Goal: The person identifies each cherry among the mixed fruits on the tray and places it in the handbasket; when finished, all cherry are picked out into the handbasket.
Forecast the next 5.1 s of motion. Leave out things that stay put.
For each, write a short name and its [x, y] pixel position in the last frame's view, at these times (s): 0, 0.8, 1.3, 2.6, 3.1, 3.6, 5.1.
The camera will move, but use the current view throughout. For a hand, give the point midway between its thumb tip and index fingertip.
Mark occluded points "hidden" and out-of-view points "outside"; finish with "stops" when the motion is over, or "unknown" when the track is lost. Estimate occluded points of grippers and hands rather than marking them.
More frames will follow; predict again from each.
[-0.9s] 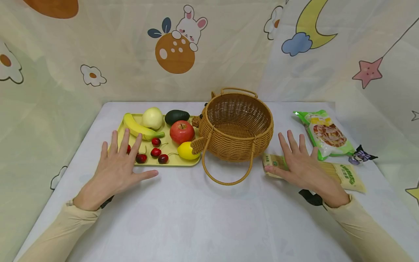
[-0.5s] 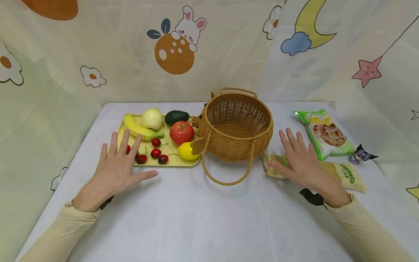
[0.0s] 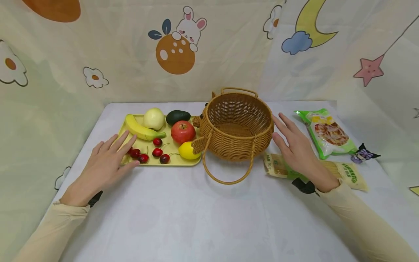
red cherry: [130, 151] [130, 151] [127, 149] [148, 133] [182, 125] [214, 116] [253, 111]
left hand: [138, 150] [127, 150] [127, 151] [147, 134] [181, 126] [217, 116] [256, 113]

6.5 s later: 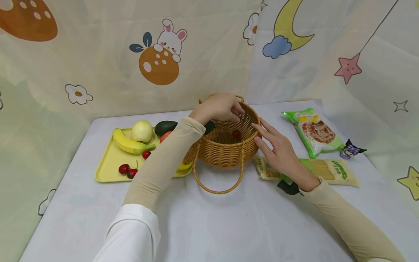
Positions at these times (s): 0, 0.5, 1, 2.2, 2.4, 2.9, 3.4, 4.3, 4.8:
dark red cherry: [124, 169] [124, 169] [124, 169] [124, 169] [121, 169] [122, 169] [118, 163] [154, 123] [193, 114]
left hand: [244, 117] [240, 99] [186, 117] [124, 168] [125, 169] [124, 169] [121, 162] [158, 124] [197, 115]

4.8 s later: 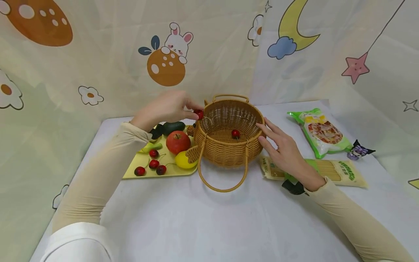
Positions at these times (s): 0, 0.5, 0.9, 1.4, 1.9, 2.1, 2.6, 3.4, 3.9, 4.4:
dark red cherry: [198, 114] [223, 112] [235, 114] [241, 118] [240, 122] [240, 126] hidden hidden hidden hidden
left hand: [202, 115] [226, 113] [238, 115] [245, 119] [245, 121] [246, 122] [245, 122] [250, 114] [248, 104] [205, 119]

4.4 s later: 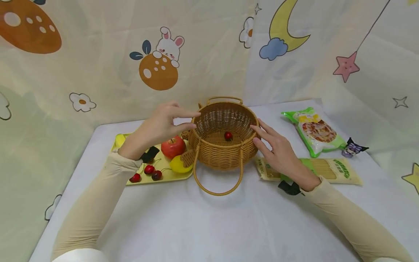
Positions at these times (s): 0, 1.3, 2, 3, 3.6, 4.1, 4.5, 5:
red cherry with dark patch: [135, 178] [135, 178] [135, 179] [130, 172] [150, 147] [176, 132] [197, 123] [220, 121]
left hand: [198, 122] [137, 179] [136, 179] [132, 173] [152, 150] [179, 134] [199, 125] [223, 122]

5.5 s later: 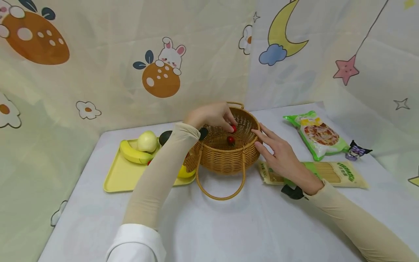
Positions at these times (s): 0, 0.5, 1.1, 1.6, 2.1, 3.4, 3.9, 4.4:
left hand: [237, 129] [240, 133] [241, 134] [241, 134] [242, 133] [184, 130] [155, 168] [155, 178]

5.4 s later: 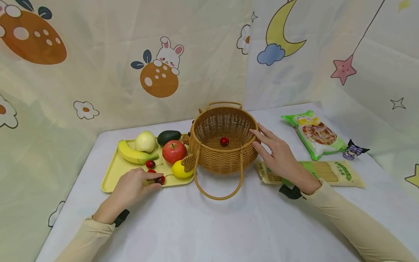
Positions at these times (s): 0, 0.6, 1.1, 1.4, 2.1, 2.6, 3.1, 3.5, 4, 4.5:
blackish red cherry: [160, 180] [160, 180] [158, 178] [155, 171] [165, 142] [183, 128] [186, 121] [203, 124] [223, 125] [232, 129]
left hand: [162, 182] [162, 182] [160, 181] [155, 174] [167, 145] [184, 129] [188, 124] [205, 127] [226, 127] [235, 132]

